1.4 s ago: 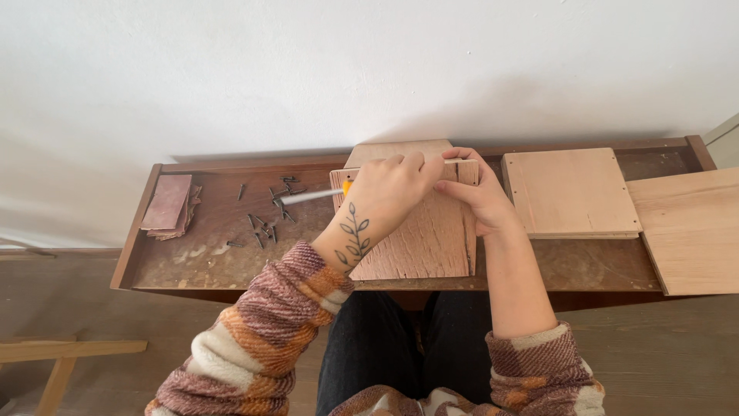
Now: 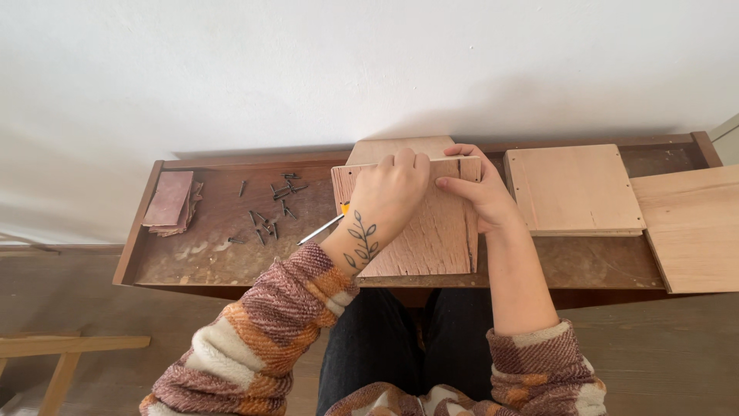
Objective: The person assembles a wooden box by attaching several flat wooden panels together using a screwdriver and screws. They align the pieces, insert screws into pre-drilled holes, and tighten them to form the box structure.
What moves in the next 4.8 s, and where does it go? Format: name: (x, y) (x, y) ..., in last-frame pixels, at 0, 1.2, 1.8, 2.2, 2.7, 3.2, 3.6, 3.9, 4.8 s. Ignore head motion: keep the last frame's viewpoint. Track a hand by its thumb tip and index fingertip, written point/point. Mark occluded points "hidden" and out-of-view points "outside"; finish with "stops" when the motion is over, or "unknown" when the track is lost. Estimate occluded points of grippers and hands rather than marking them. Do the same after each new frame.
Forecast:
yellow and black screwdriver: (344, 210) (342, 215) (249, 249) (259, 180) (313, 238) (325, 202) (239, 228) (185, 269) (315, 260)
cracked plywood panel with holes: (418, 225) (419, 227) (407, 219) (409, 218) (397, 231) (396, 239) (447, 236) (420, 215) (418, 207)
smooth plywood panel: (401, 147) (401, 147) (401, 147) (401, 147) (386, 133) (369, 159) (283, 160) (210, 169) (405, 244)
left hand: (413, 170)/(407, 178) (407, 175)/(406, 179) (274, 213)/(273, 208) (300, 158)/(291, 182) (383, 167)/(384, 171) (336, 121)/(338, 155) (252, 169)/(249, 177) (162, 203)/(177, 195) (355, 238)/(365, 234)
right hand: (427, 189)/(441, 156) (428, 191)/(441, 158) (429, 192)/(442, 157) (432, 194)/(447, 158) (421, 202)/(436, 165) (424, 217)/(436, 184) (482, 194)/(490, 172) (449, 172)/(454, 166) (489, 216)/(454, 174)

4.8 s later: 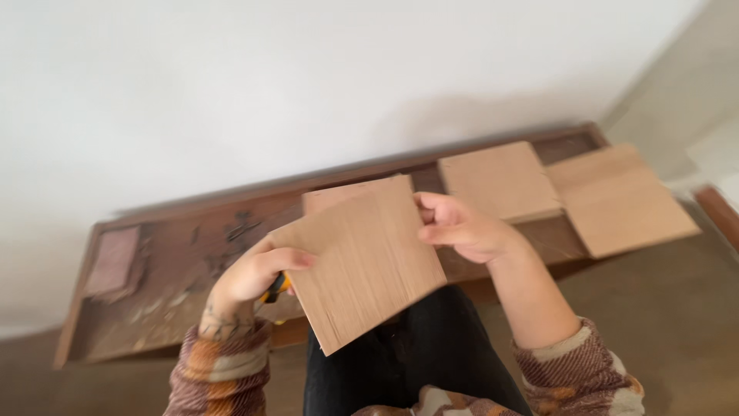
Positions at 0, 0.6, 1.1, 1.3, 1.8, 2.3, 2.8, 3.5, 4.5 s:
yellow and black screwdriver: (276, 289) (374, 298) (225, 321) (253, 337) (307, 329) (362, 292) (169, 274) stops
smooth plywood panel: (360, 261) (628, 201) (623, 194) (612, 194) stops
left hand: (312, 262)/(321, 257) (307, 260)/(358, 252) (218, 322)/(228, 292) (167, 319)/(190, 308) (300, 382)/(310, 386) (360, 330)/(356, 289) (183, 313)/(162, 292) (184, 294)/(154, 273) (359, 194)/(361, 205)
right hand: (425, 223)/(395, 191) (664, 216)/(676, 215) (640, 216)/(680, 228) (541, 235)/(550, 230) (341, 330)/(329, 314) (376, 267)/(365, 259) (449, 298)/(442, 281) (430, 298)/(423, 285) (279, 351)/(247, 350)

